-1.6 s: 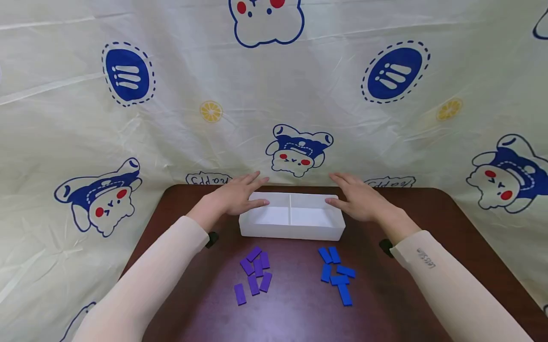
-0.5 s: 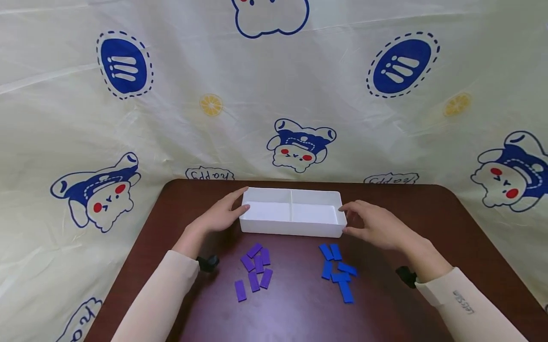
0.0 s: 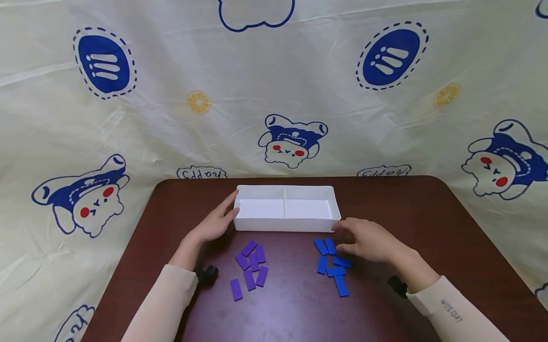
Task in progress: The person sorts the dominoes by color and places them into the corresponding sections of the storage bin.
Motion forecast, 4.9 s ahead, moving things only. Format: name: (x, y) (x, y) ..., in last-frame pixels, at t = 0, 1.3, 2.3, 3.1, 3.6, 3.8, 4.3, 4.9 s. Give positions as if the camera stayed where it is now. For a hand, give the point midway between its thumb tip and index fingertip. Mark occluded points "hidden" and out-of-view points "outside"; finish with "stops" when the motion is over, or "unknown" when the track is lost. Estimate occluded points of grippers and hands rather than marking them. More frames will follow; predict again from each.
blue domino: (330, 246) (331, 246) (332, 215) (329, 200) (327, 199) (326, 199) (324, 202) (324, 205)
right hand: (344, 237) (338, 247) (339, 216) (335, 201) (333, 201) (332, 201) (331, 204) (330, 207)

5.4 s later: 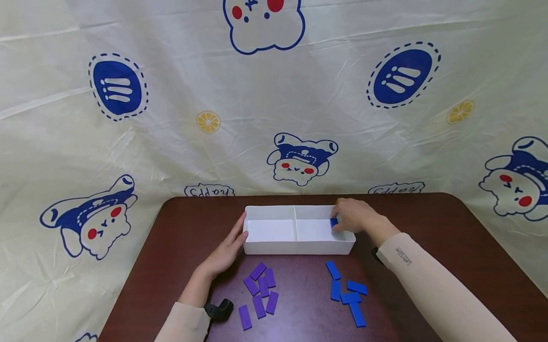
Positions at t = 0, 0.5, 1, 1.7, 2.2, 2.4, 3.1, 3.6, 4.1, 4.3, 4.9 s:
right hand: (341, 225) (339, 225) (339, 226) (340, 225) (342, 218) (343, 217) (345, 232) (343, 253) (340, 268) stops

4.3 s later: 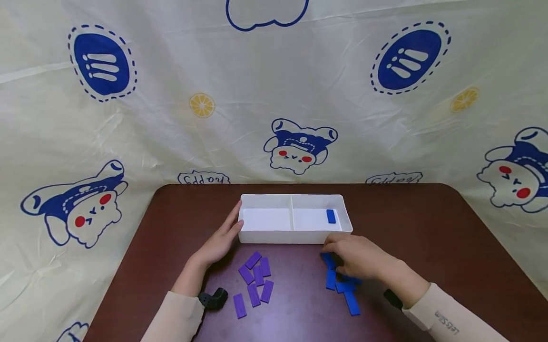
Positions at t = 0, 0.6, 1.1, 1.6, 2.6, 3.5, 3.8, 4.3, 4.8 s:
blue domino: (329, 260) (329, 260) (329, 260) (329, 258) (327, 230) (322, 210) (322, 209) (321, 216) (321, 219)
right hand: (337, 259) (335, 260) (335, 257) (336, 257) (336, 231) (330, 212) (329, 210) (328, 216) (329, 219)

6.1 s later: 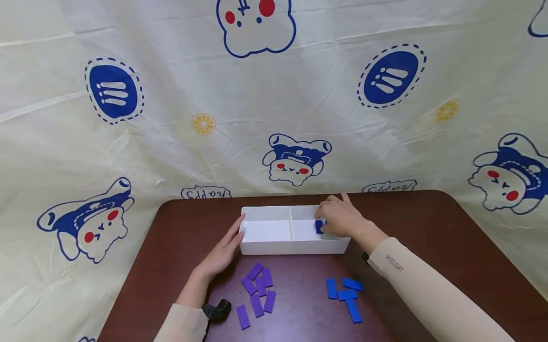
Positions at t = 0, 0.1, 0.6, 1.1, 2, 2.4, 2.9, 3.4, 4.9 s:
blue domino: (331, 289) (331, 289) (331, 289) (331, 289) (331, 289) (330, 286) (330, 285) (327, 280) (322, 247)
right hand: (328, 223) (328, 221) (332, 220) (332, 237) (335, 284) (335, 287) (336, 285) (334, 279) (329, 246)

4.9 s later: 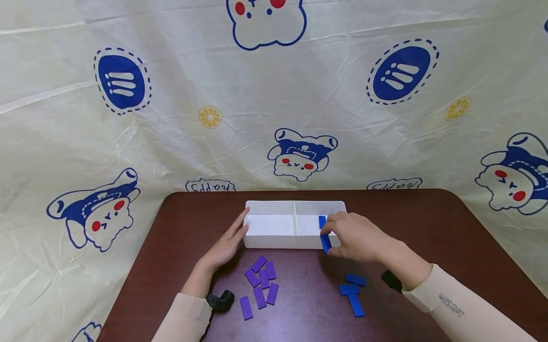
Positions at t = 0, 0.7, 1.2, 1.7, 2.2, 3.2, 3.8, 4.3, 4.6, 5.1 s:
blue domino: (326, 243) (325, 229) (322, 220) (318, 215) (314, 217) (311, 221) stops
right hand: (334, 243) (331, 229) (328, 222) (325, 216) (321, 217) (319, 222) (320, 214) (337, 214) (347, 229) (357, 255)

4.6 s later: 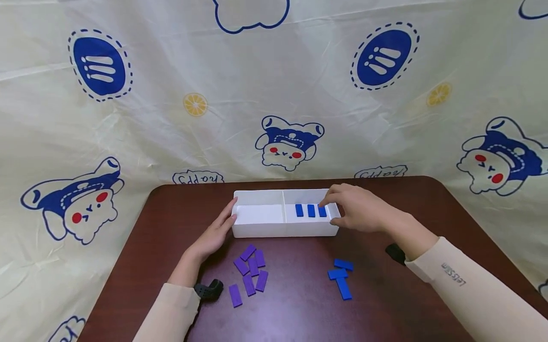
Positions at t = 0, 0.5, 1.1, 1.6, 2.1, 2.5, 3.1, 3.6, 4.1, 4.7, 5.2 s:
blue domino: (343, 265) (343, 265) (343, 265) (343, 264) (340, 262) (339, 259) (333, 244) (330, 232) (323, 222) (311, 211) (302, 205)
right hand: (334, 215) (344, 241) (350, 259) (351, 263) (350, 261) (347, 257) (340, 243) (338, 232) (330, 222) (318, 212) (310, 206)

